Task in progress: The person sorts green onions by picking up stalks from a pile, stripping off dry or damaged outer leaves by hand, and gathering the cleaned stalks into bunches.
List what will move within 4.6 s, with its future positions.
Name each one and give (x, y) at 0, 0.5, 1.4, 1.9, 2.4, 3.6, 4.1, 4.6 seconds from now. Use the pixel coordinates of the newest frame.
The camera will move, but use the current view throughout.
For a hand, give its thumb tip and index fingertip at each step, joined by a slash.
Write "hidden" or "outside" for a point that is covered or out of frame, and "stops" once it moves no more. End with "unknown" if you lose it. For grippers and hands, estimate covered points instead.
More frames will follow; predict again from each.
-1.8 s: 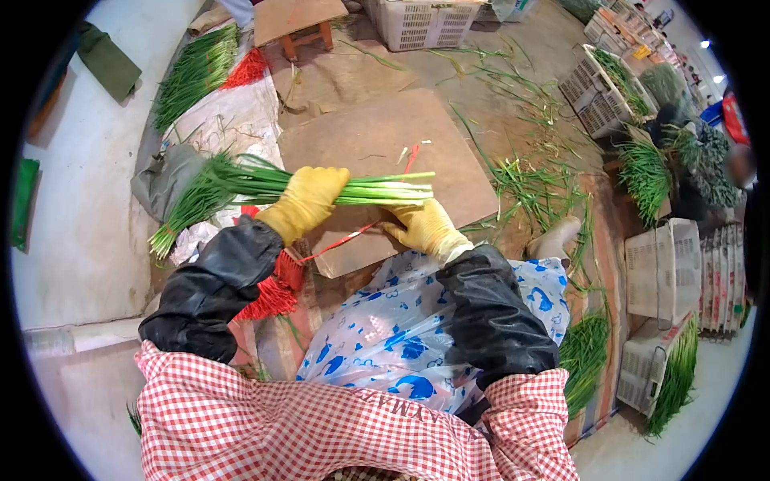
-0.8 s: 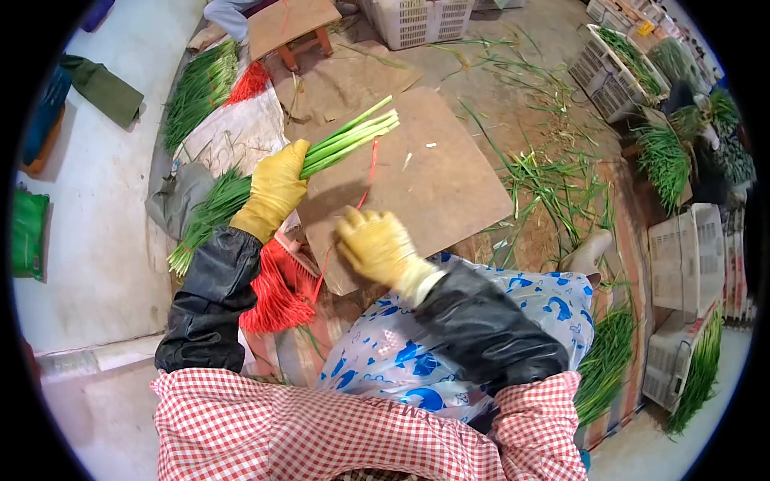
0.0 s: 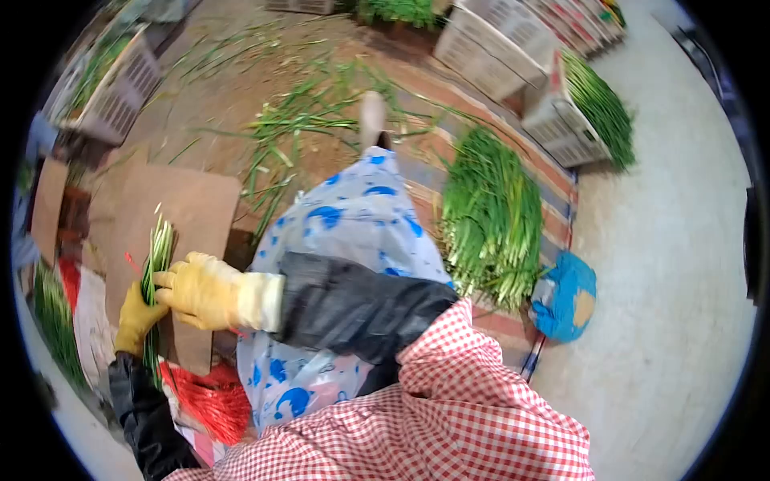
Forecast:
bunch of trimmed green onions: (153, 295) (155, 334) stops
left hand: (166, 307)/(150, 279) (363, 168)/(360, 143) (325, 203)/(293, 203) (311, 205)/(292, 202) (311, 210)/(298, 209) (305, 215)/(308, 223) (331, 179)/(325, 192) (469, 186)/(444, 175)
right hand: (183, 315)/(168, 297) (527, 260)/(527, 261) (475, 280)/(477, 287) (539, 219)/(513, 221) (475, 255)/(459, 250) (351, 297)/(351, 294) (375, 205)/(373, 203) (554, 208)/(552, 211)

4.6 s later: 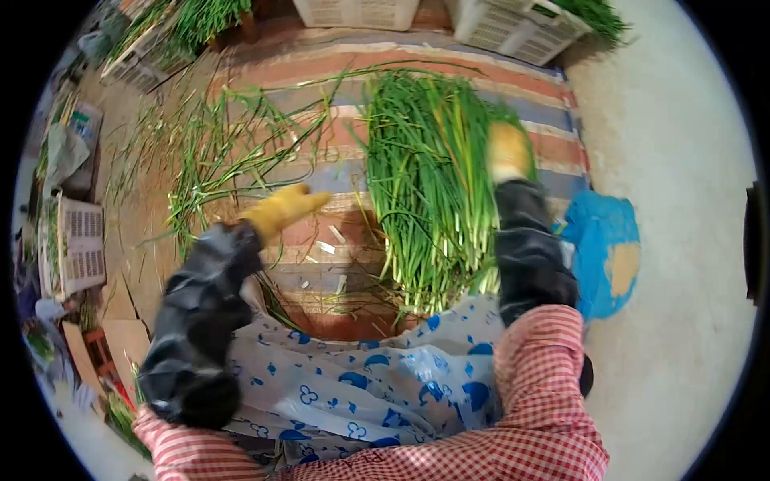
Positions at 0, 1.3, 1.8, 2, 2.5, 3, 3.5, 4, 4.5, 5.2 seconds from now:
large pile of green onions: (440, 186) (342, 133) (327, 125) stops
small leafy bunch of green onions: hidden hidden hidden hidden hidden hidden (260, 260) (206, 256) (236, 252) (213, 201)
left hand: (343, 194)/(319, 188) (327, 143)/(339, 149) (288, 258)/(273, 243) (291, 279)/(290, 281) (172, 362)/(174, 357) (213, 294)/(214, 296) (274, 264)/(294, 264) (213, 255)/(227, 248) (254, 256)/(267, 250) (244, 212)/(253, 214)
right hand: (517, 145)/(519, 148) (384, 75)/(393, 80) (355, 246)/(363, 238) (300, 347)/(299, 333) (257, 398)/(263, 386) (354, 223)/(373, 218) (291, 319)/(303, 316) (281, 257)/(284, 262) (340, 205)/(345, 203) (314, 245)/(318, 244)

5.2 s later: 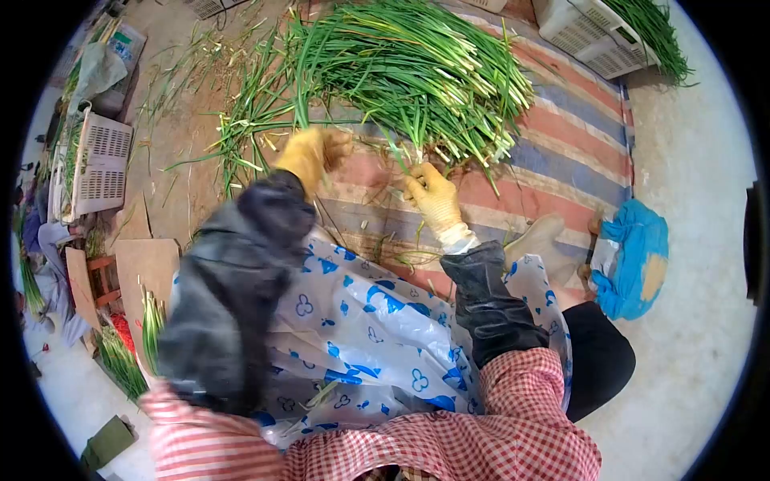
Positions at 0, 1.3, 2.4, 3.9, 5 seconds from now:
small leafy bunch of green onions: (302, 114) (372, 144) (336, 182) (328, 198) (275, 184)
left hand: (336, 132)/(343, 137) (389, 143)/(403, 147) (346, 178)/(361, 181) (345, 199)/(353, 201) (273, 168)/(287, 162)
right hand: (406, 179)/(410, 179) (405, 160)/(400, 173) (476, 155)/(486, 153) (374, 186)/(367, 193) (438, 160)/(452, 160)

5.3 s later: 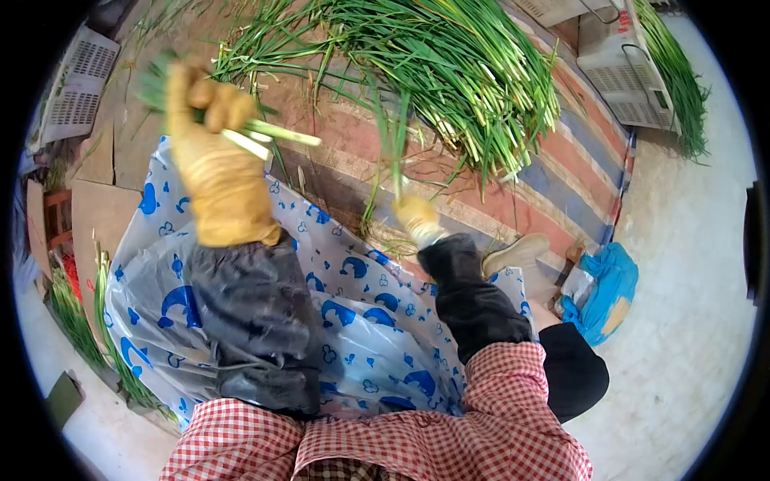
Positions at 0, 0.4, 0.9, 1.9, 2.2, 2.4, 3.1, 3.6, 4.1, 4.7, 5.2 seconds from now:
small leafy bunch of green onions: (199, 106) (300, 152) (358, 174) (257, 128) (303, 163) (303, 159) (351, 160) (325, 145) (337, 148) stops
left hand: (195, 72)/(208, 83) (319, 147)/(329, 151) (376, 184)/(366, 198) (275, 114)/(287, 121) (340, 166)/(344, 167) (342, 162)/(349, 159) (371, 170)/(381, 173) (352, 153)/(363, 153) (366, 172)/(371, 176) (357, 168)/(369, 172) (345, 164)/(364, 171)
right hand: (395, 198)/(401, 205) (377, 237)/(374, 251) (390, 226)/(391, 237) (439, 193)/(447, 192) (472, 121)/(486, 122) (468, 114)/(482, 113) (383, 199)/(375, 203) (428, 229)/(436, 225) (403, 168)/(397, 173) (380, 157)/(375, 158) (465, 245)/(470, 248)

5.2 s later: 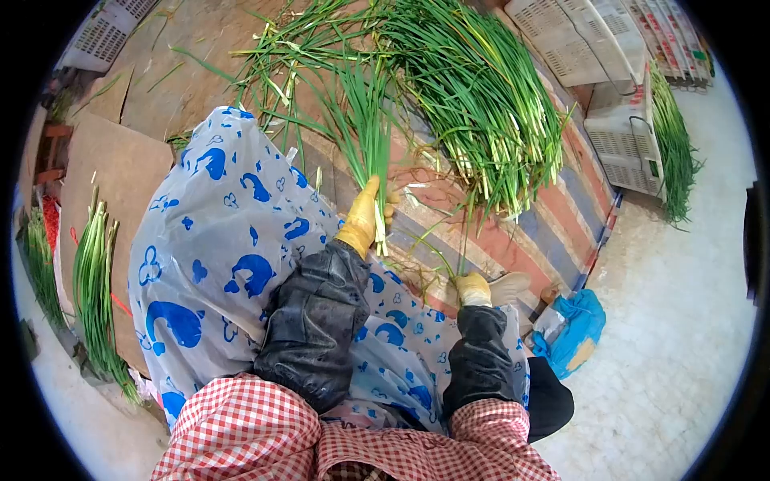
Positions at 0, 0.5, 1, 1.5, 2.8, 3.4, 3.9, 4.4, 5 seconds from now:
small leafy bunch of green onions: (371, 159) (376, 165) (378, 173) (375, 173) (319, 153) (382, 176) (382, 172) (368, 160) (296, 155)
left hand: (374, 177)/(390, 188) (379, 181)/(391, 190) (383, 183)/(399, 190) (380, 191)/(390, 194) (355, 160)/(357, 166) (397, 196)/(406, 198) (403, 208)/(409, 196) (401, 191)/(402, 192) (335, 166)/(335, 168)
right hand: (460, 272)/(464, 276) (391, 152)/(394, 154) (418, 162)/(411, 159) (396, 193)/(399, 199) (500, 173)/(502, 177) (408, 281)/(413, 287) (416, 239)/(407, 242) (439, 252)/(437, 246) (508, 185)/(510, 186)

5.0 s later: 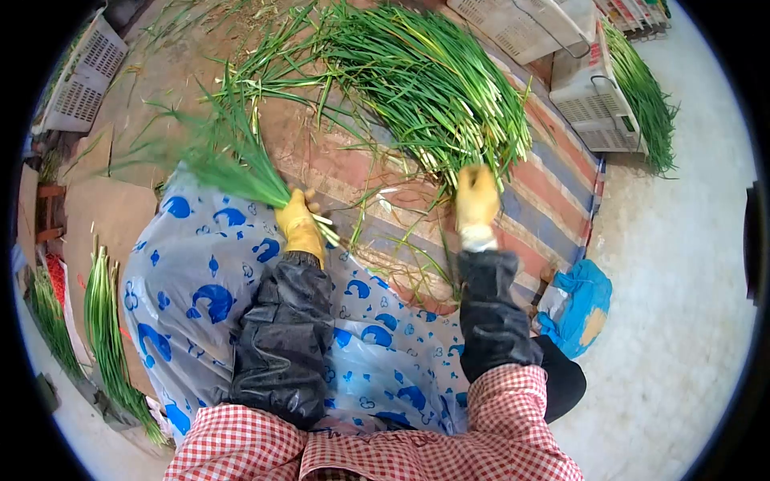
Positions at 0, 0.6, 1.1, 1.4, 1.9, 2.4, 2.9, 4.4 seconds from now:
small leafy bunch of green onions: (262, 183) (324, 174) (317, 163) (347, 173) (303, 189) (364, 192) (369, 195) (308, 180)
left hand: (298, 186)/(300, 188) (357, 173)/(360, 174) (345, 175)/(349, 167) (376, 201)/(381, 193) (334, 193)/(336, 189) (389, 218)/(393, 221) (386, 215)/(397, 216) (344, 203)/(343, 206)
right hand: (465, 170)/(469, 170) (397, 201)/(406, 197) (433, 270)/(443, 271) (374, 226)/(377, 232) (481, 189)/(487, 192) (401, 249)/(408, 252) (429, 301)/(436, 299) (425, 288)/(415, 296)

